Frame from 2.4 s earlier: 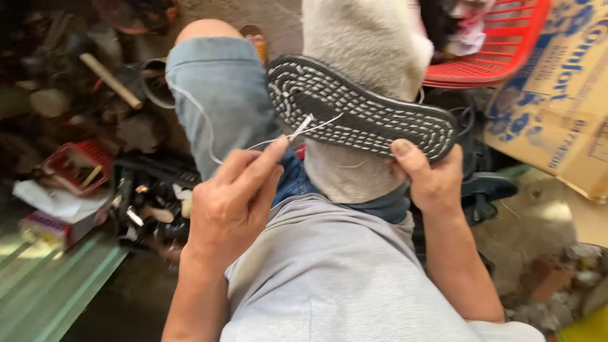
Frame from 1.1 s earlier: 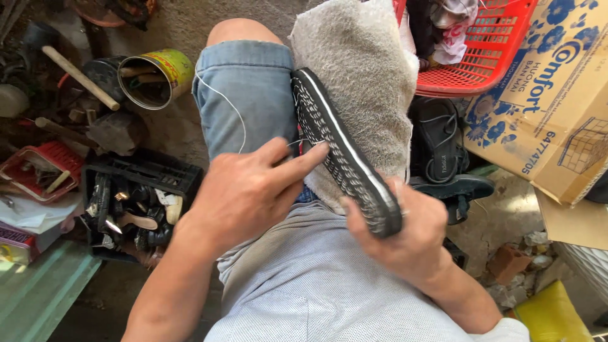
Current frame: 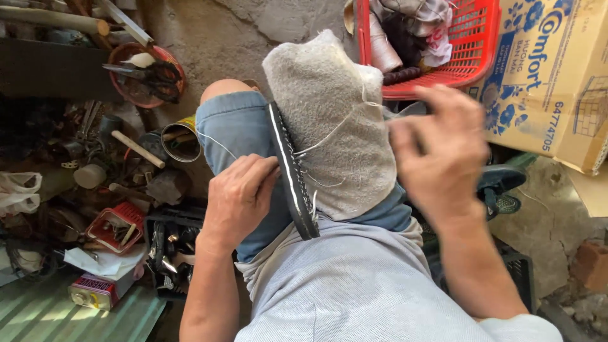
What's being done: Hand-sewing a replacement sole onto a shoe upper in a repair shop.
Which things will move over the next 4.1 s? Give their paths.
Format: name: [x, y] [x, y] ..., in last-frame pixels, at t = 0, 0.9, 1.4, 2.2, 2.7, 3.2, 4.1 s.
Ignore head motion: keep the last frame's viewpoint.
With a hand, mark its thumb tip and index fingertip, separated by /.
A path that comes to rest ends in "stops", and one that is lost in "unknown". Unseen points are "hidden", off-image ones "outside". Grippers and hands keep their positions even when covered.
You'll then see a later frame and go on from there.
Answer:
black shoe sole with white stitching: [293, 171] [290, 174] [294, 175] [309, 171] [314, 167] [324, 157] [327, 151]
stitching awl: hidden hidden [225, 202] [272, 256] [291, 218] [291, 164] hidden
white sewing thread: [333, 131] [342, 122] [258, 181] [223, 211] [250, 196] [300, 170] [272, 170]
left hand: [276, 168]/[276, 168] [278, 174]/[273, 173] [261, 203]/[220, 211] [296, 246]/[293, 257] [311, 214]/[313, 204] [295, 161]/[291, 152] [287, 183]/[261, 150]
right hand: [392, 117]/[404, 121] [312, 165]/[297, 153] [323, 180]/[312, 180] [334, 206]/[333, 141] [346, 218]/[328, 157] [358, 201]/[349, 167] [382, 189]/[373, 160]

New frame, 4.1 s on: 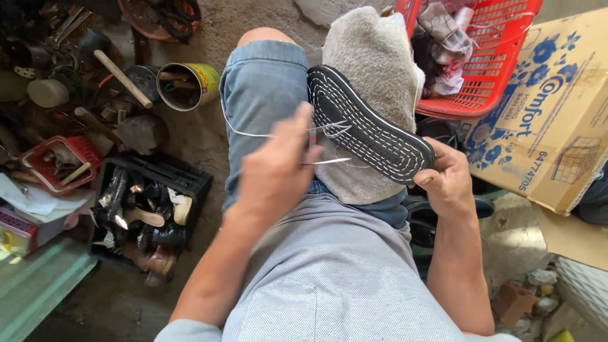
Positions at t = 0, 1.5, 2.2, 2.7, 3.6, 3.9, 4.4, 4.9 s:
black shoe sole with white stitching: [366, 130] [368, 127] [368, 125] [363, 132] [333, 144] [333, 145] [324, 141] [319, 142]
stitching awl: hidden [325, 144] [346, 141] [338, 144] hidden hidden hidden hidden
white sewing thread: [318, 129] [270, 132] [272, 132] [274, 120] [274, 120] [417, 123] [389, 146] [407, 137]
left hand: [316, 151]/[306, 107] [308, 159]/[321, 141] [320, 169]/[342, 147] [322, 166]/[336, 142] [314, 147]/[320, 142] [315, 147]/[316, 142] [309, 145]/[310, 140] [304, 143]/[305, 139]
right hand: [420, 176]/[402, 152] [418, 158]/[409, 157] [406, 143]/[392, 157] [379, 172]/[385, 176] [352, 145]/[351, 132] [438, 132]/[477, 89] [367, 166]/[361, 160] [345, 169]/[340, 161]

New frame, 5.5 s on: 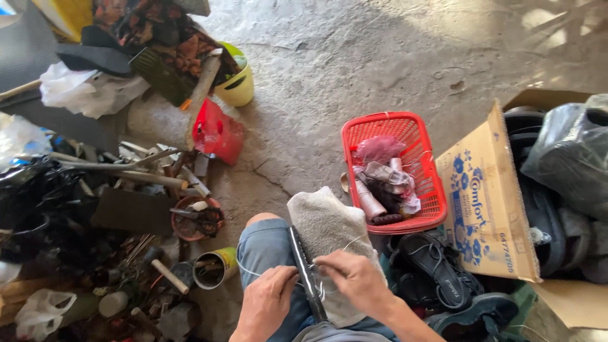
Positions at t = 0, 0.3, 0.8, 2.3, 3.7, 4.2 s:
black shoe sole with white stitching: [307, 274] [307, 275] [302, 276] [305, 271] [325, 260] [327, 259]
stitching awl: hidden hidden [285, 282] [280, 291] [303, 280] [309, 283]
white sewing thread: [346, 245] [345, 247] [345, 251] [276, 280] [266, 277] [269, 276]
left hand: [297, 278]/[297, 275] [297, 279]/[297, 275] [293, 289]/[285, 286] [289, 287]/[286, 284] [305, 279]/[308, 271] [319, 278]/[316, 279]
right hand: [323, 269]/[314, 262] [318, 270]/[312, 262] [318, 278]/[310, 257] [326, 271]/[328, 267] [347, 278]/[343, 275] [349, 280]/[350, 281]

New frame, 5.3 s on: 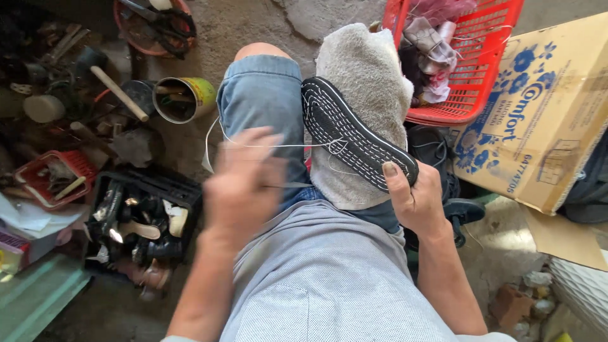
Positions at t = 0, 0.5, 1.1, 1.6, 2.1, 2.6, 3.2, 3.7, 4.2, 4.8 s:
black shoe sole with white stitching: [355, 138] [352, 147] [354, 140] [357, 136] [357, 136] [341, 141] [316, 141] [320, 141] [325, 136] [319, 142]
stitching awl: hidden hidden hidden [335, 149] [345, 153] hidden hidden hidden [265, 158] [263, 177]
white sewing thread: [299, 145] [394, 149] [278, 139] [280, 135] [283, 130] [283, 130] [396, 138] [404, 112] [302, 147] [347, 160]
left hand: [279, 160]/[279, 137] [329, 178]/[338, 170] [330, 176]/[344, 171] [316, 168]/[331, 146] [318, 174]/[341, 157] [315, 171]/[336, 150] [279, 157]/[303, 147] [302, 149]/[305, 148] [293, 166]/[259, 161] [278, 171]/[267, 184]
right hand: [389, 165]/[404, 190] [462, 147]/[452, 165] [373, 184]/[374, 175] [401, 155]/[392, 178] [400, 161]/[392, 181] [344, 187]/[360, 171] [398, 132]/[404, 115] [360, 163]/[353, 160] [355, 159]/[350, 136] [410, 208]/[392, 212]

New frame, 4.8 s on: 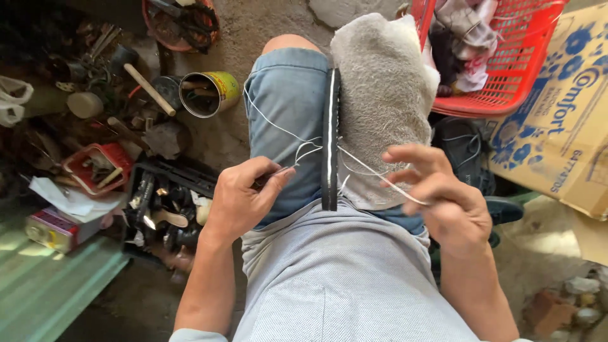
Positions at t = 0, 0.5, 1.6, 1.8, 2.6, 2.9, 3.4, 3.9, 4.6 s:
black shoe sole with white stitching: [331, 140] [362, 137] [376, 126] [376, 127] [373, 126] [372, 127] [370, 129] [370, 130] [365, 133]
stitching awl: [275, 175] [298, 171] [327, 147] [337, 157] [325, 159] [331, 152] [201, 196] hidden hidden
white sewing thread: [356, 161] [294, 146] [284, 139] [298, 142] [300, 143] [298, 142] [290, 156] [298, 146] [291, 148]
left hand: [290, 169]/[280, 182] [303, 168]/[298, 177] [342, 135]/[340, 120] [346, 148]/[355, 139] [352, 150]/[348, 142] [359, 142]/[357, 145] [220, 182]/[217, 184] [347, 170]/[352, 152] [344, 175]/[351, 146]
right hand: [428, 211]/[407, 214] [384, 202]/[383, 173] [416, 171]/[428, 196] [415, 171]/[430, 196] [414, 170]/[426, 188] [414, 170]/[425, 190] [404, 178]/[413, 183] [407, 183]/[415, 187] [446, 194]/[425, 134]

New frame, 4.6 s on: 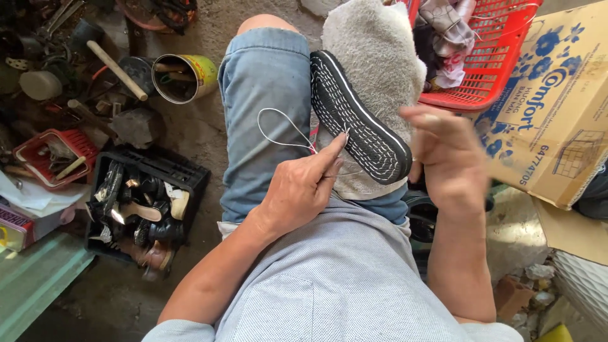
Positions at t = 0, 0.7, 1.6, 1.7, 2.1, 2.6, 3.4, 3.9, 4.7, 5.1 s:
black shoe sole with white stitching: [357, 122] [361, 120] [368, 110] [367, 111] [368, 111] [350, 116] [329, 126] [324, 126] [331, 129] [327, 131]
stitching awl: hidden [318, 179] [357, 141] [357, 140] [358, 141] hidden hidden hidden [250, 165] [284, 165]
white sewing thread: [283, 133] [296, 150] [298, 139] [298, 139] [298, 139] [298, 139] [423, 134] [341, 149] [285, 151] [310, 143]
left hand: [334, 164]/[344, 135] [328, 172]/[341, 169] [329, 169]/[350, 144] [330, 168]/[350, 143] [331, 167]/[353, 142] [317, 150]/[340, 133] [309, 143]/[310, 148] [303, 138]/[308, 144] [283, 178]/[244, 176] [300, 161]/[304, 139]
right hand: [443, 182]/[421, 123] [391, 181]/[381, 141] [402, 138]/[398, 139] [402, 138]/[398, 139] [398, 141]/[399, 140] [343, 179]/[369, 147] [394, 178]/[383, 180] [363, 135]/[352, 125] [353, 166]/[342, 168] [366, 214]/[365, 159]

